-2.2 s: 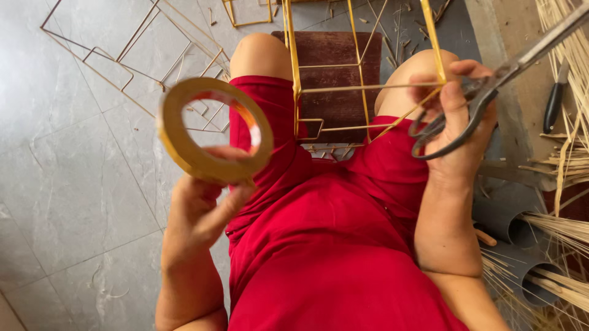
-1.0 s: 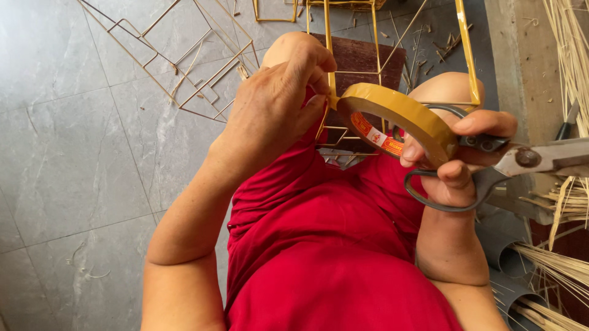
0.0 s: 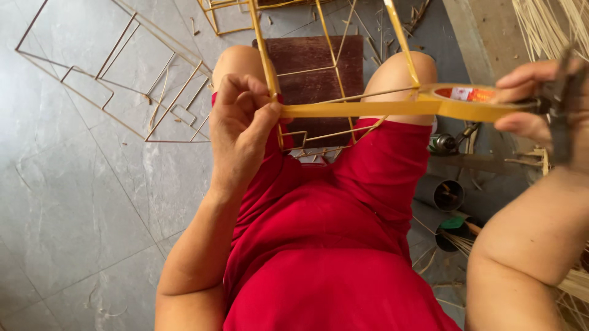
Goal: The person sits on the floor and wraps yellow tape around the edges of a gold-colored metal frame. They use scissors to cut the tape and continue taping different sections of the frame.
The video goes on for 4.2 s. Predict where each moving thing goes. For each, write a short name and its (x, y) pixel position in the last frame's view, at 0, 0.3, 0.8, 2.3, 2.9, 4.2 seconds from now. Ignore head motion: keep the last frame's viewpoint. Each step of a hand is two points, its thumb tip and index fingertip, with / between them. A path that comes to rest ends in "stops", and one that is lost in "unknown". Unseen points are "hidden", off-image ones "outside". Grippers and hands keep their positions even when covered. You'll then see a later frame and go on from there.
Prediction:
yellow tape roll: (469, 101) (459, 87) (442, 82) (445, 77) (442, 64) hidden
large metal scissors: (560, 106) (524, 94) (494, 92) (482, 100) (424, 158) (466, 58)
gold wire frame with yellow tape: (331, 69) (336, 63) (341, 65) (319, 66) (321, 58) (336, 66)
left hand: (275, 103)/(264, 92) (272, 103)/(269, 87) (295, 108)/(314, 80) (412, 93)/(429, 71) (410, 72)/(414, 54) unknown
right hand: (496, 118)/(504, 84) (472, 103)/(492, 70) (451, 98)/(476, 76) (440, 106)/(471, 84) (404, 181)/(412, 149) (423, 62)/(449, 56)

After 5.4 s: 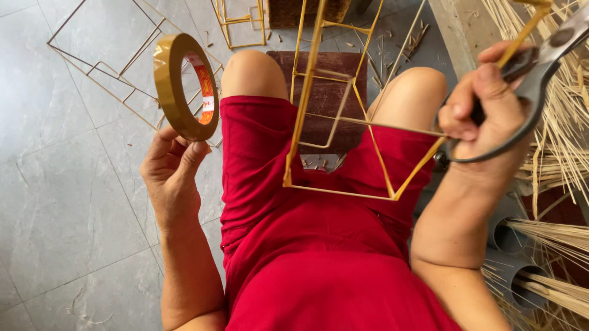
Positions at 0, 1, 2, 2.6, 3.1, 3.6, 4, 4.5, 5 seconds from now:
yellow tape roll: (187, 87) (415, 178) (472, 172) (464, 143) (452, 143) (451, 140) (455, 144) (488, 151) (472, 157)
large metal scissors: (543, 60) (532, 209) (578, 190) (546, 155) (529, 151) (528, 145) (523, 153) (540, 160) (422, 213)
gold wire frame with yellow tape: (387, 92) (390, 97) (379, 97) (373, 100) (375, 97) (389, 84) (394, 74) (360, 87) (349, 87)
left hand: (202, 143)/(192, 127) (330, 155)/(344, 128) (345, 118)/(337, 104) (335, 119)/(333, 109) (384, 146)/(421, 115) (411, 139)/(420, 122) (419, 136)/(422, 118) (447, 150)/(452, 135) (445, 129)/(458, 126)
right hand: (483, 67)/(486, 64) (470, 226)/(479, 171) (557, 200)/(536, 145) (496, 165)/(512, 135) (481, 160)/(489, 134) (481, 153)/(490, 133) (482, 156)/(494, 138) (491, 161)/(514, 140) (411, 239)/(402, 214)

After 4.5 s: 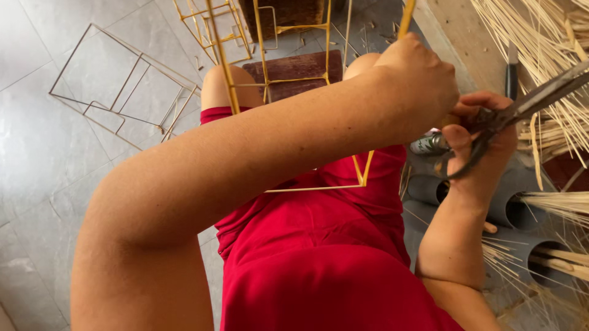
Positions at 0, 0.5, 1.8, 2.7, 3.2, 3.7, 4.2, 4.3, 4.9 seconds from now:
yellow tape roll: (449, 120) (437, 129) hidden (161, 131) (227, 189) (360, 181) (303, 138) (308, 134) (327, 127)
large metal scissors: (502, 120) (395, 194) (448, 118) (430, 62) (473, 105) (444, 163) (409, 158) (412, 151) (434, 116)
gold wire frame with yellow tape: (308, 78) (298, 80) (313, 85) (311, 55) (295, 53) (295, 53) (295, 50) (299, 49) (314, 54)
left hand: (409, 125)/(412, 109) (403, 105)/(418, 100) outside (181, 184)/(171, 165) (204, 250)/(206, 224) (270, 200)/(289, 170) (213, 122)/(188, 99) (219, 111)/(193, 92) (243, 115)/(237, 102)
right hand: (450, 129)/(476, 104) (384, 222)/(378, 198) (397, 115)/(415, 108) (383, 95)/(383, 69) (422, 82)/(447, 47) (402, 192)/(405, 138) (361, 181)/(363, 128) (364, 174)/(366, 119) (408, 143)/(402, 90)

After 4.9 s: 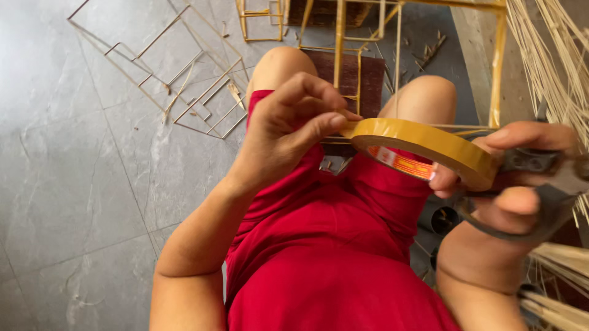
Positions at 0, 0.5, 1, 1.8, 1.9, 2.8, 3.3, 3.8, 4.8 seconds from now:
yellow tape roll: (423, 154) (548, 153) (508, 132) (507, 127) (496, 125) (495, 135) (493, 146) (519, 138) hidden
large metal scissors: (557, 179) outside outside (585, 146) (574, 142) (562, 149) (573, 162) (444, 210) (517, 170)
gold wire frame with yellow tape: (410, 74) (404, 73) (409, 74) (400, 71) (405, 71) (403, 37) (370, 52) (371, 62) (391, 72)
left hand: (336, 118)/(334, 103) (326, 118)/(320, 109) (332, 116)/(339, 70) (393, 135)/(400, 103) (401, 142)/(419, 98) (496, 127)/(480, 96) (484, 150)/(484, 112) (465, 133)/(485, 127) outside
right hand: (529, 199)/(514, 141) (551, 184)/(580, 151) (534, 154)/(559, 130) (526, 147)/(554, 121) (517, 145)/(542, 118) (512, 148)/(534, 130) (507, 163)/(551, 144) (426, 237)/(420, 201) (481, 145)/(503, 149)

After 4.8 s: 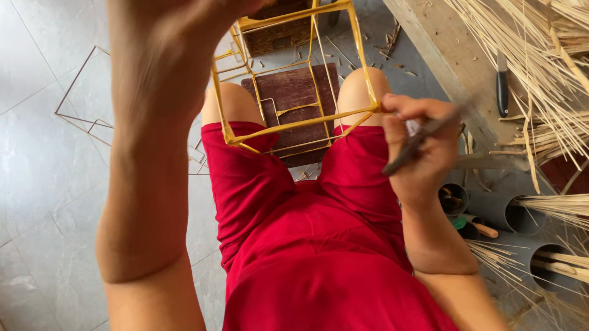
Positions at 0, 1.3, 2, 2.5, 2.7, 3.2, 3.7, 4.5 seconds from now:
yellow tape roll: hidden (189, 159) (293, 141) (290, 78) (293, 74) (295, 67) (418, 68) (376, 58)
large metal scissors: (428, 131) (386, 43) (366, 96) (354, 59) (355, 54) (362, 37) (477, 46) (405, 65)
gold wire frame with yellow tape: (294, 78) (309, 86) (290, 63) (289, 59) (295, 60) (301, 70) (303, 75) (300, 76)
left hand: (242, 8)/outside (203, 200)/(194, 183) (256, 187)/(267, 163) (225, 74)/(215, 38) (232, 72)/(221, 40) (252, 76)/(255, 66) (249, 73)/(254, 86) (247, 70)/(251, 93)
right hand: (389, 118)/(410, 116) (352, 18)/(357, 9) (343, 121)/(340, 80) (327, 90)/(325, 63) (329, 84)/(329, 59) (335, 75)/(332, 48) (433, 63)/(443, 41) (377, 76)/(395, 50)

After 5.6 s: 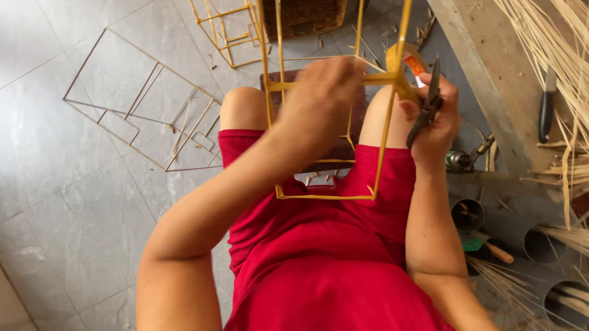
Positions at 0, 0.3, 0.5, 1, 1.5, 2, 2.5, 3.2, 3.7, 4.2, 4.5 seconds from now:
yellow tape roll: (408, 74) (410, 68) (411, 76) (346, 122) (358, 125) (297, 120) (468, 114) (478, 71) (461, 77) (431, 85) (427, 90)
large metal scissors: (429, 103) (431, 99) (448, 98) (403, 98) (415, 89) (331, 104) (579, 124) (551, 68) (535, 77) (502, 106) (490, 107)
gold wire frame with yellow tape: (331, 83) (337, 79) (336, 82) (280, 108) (295, 102) (347, 98) (323, 100) (323, 100) (327, 101) (322, 97) (301, 110)
left hand: (345, 96)/(358, 68) (390, 81)/(382, 73) (375, 91)/(381, 80) (324, 156)/(322, 140) (312, 145)/(293, 148) (244, 116)/(253, 118) (226, 116)/(231, 120) (225, 116)/(232, 118) (245, 118)/(241, 111) (246, 112)/(239, 95) (431, 324)/(464, 309)
right hand: (401, 99)/(427, 81) (402, 98)/(424, 84) (412, 98)/(433, 82) (371, 138)/(364, 92) (366, 132)/(377, 77) (302, 141)/(329, 95) (480, 147)/(503, 71) (479, 88)/(527, 52) (471, 95)/(501, 71) (453, 98)/(477, 90) (455, 99)/(473, 88)

